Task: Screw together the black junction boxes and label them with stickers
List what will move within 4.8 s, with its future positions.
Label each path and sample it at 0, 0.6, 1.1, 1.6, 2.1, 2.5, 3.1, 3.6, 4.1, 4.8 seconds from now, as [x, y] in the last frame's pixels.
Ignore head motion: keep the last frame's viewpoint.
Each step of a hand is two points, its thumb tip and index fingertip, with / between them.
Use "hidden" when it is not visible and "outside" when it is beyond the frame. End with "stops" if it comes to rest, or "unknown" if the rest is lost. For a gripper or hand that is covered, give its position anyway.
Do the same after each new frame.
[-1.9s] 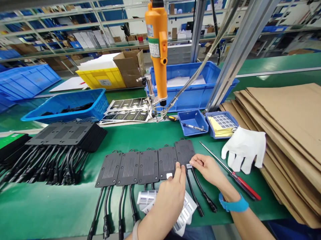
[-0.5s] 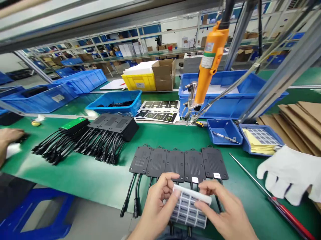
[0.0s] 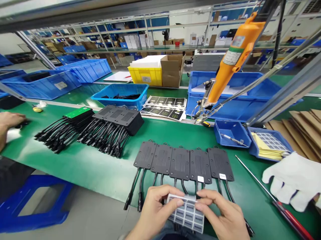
sheet of barcode labels: [186, 213] [181, 212] [178, 216] [178, 213] [181, 213] [181, 214] [182, 215] [180, 212] [172, 205] [172, 205]
small white barcode label: hidden hidden hidden [183, 182] [179, 176] [179, 176] [179, 176] [178, 175] hidden hidden
small white barcode label: hidden hidden [185, 178] hidden hidden hidden hidden [176, 168] [162, 170] [161, 172]
left hand: [183, 199]/[184, 199] [177, 195]/[178, 196] [176, 197]/[178, 198] [170, 190]/[177, 185] [170, 190]/[175, 177] [168, 191]/[176, 178] [164, 196]/[179, 180] [169, 191]/[175, 181] [156, 189]/[157, 173] [158, 189]/[158, 174]
right hand: [198, 202]/[197, 196] [199, 209]/[199, 211] [192, 201]/[189, 183] [187, 178]/[185, 168] [183, 172]/[184, 167] [182, 171]/[184, 167] [183, 172]/[184, 167] [188, 180]/[177, 173] [164, 166]/[164, 172] [163, 166]/[164, 172]

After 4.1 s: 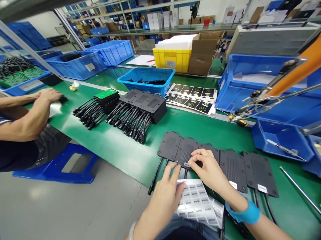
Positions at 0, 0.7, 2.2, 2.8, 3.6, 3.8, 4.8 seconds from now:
sheet of barcode labels: [197, 202] [197, 202] [193, 202] [183, 202] [180, 196] [183, 191] [183, 190]
small white barcode label: hidden hidden hidden hidden [168, 171] [169, 155] [166, 156]
left hand: [179, 182]/[180, 166] [181, 182]/[180, 167] [177, 184]/[176, 168] [170, 176]/[168, 166] [162, 171]/[161, 162] [160, 172]/[162, 157] [162, 173]/[165, 158]
right hand: [190, 161]/[189, 167] [188, 161]/[187, 166] [189, 179]/[184, 173] [183, 180]/[181, 184] [173, 169]/[173, 174] [170, 154]/[173, 159] [166, 153]/[168, 157]

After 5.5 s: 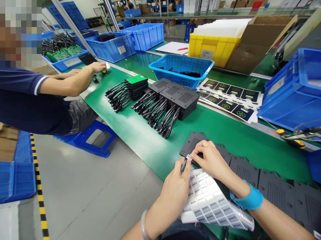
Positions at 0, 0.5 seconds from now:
right hand: [192, 154]/[192, 158] [205, 161]/[185, 155]

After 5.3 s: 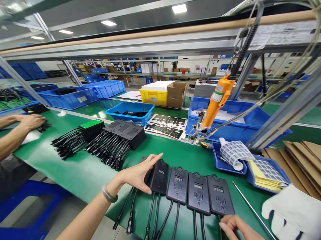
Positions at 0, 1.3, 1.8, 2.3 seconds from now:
black junction box with cables: [145, 168] [141, 173] [144, 175] [145, 176]
left hand: [153, 196]/[163, 153] [163, 203]/[167, 190] [148, 196]/[141, 162] [136, 176]/[138, 170]

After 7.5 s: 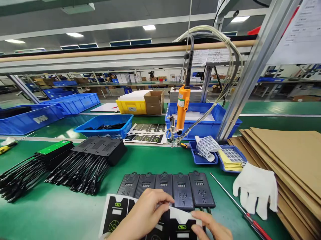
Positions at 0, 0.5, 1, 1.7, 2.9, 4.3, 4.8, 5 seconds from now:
sheet of black faceplate stickers: [145, 223] [148, 219] [151, 220] [152, 224] [152, 222] stops
black and green faceplate sticker: hidden [224, 231] [205, 181] [203, 190] stops
left hand: [166, 205]/[174, 205] [167, 202]/[180, 207] outside/[200, 203] outside/[194, 207] outside/[198, 208] outside/[199, 207] outside/[198, 207] outside/[198, 207]

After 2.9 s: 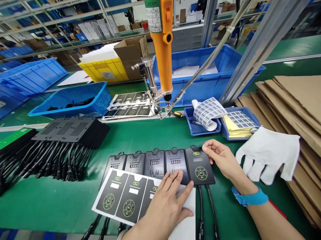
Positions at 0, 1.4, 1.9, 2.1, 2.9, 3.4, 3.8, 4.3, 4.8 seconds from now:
sheet of black faceplate stickers: [143, 201] [144, 200] [143, 200] [144, 200] [143, 200] [143, 201] [143, 200] [143, 199] [141, 219]
left hand: [193, 217]/[193, 182] [196, 220]/[194, 182] [196, 221]/[194, 182] [196, 222]/[193, 182] [196, 221]/[193, 182] [195, 221]/[193, 182] [195, 219]/[193, 181] [170, 215]/[178, 178] [156, 194]/[155, 189]
right hand: [202, 147]/[203, 149] [201, 147]/[202, 149] [200, 147]/[202, 150] [200, 148]/[202, 150] [200, 148]/[202, 151] [201, 148]/[202, 151] [201, 149]/[202, 152] [206, 149]/[205, 146] [175, 202]/[170, 203]

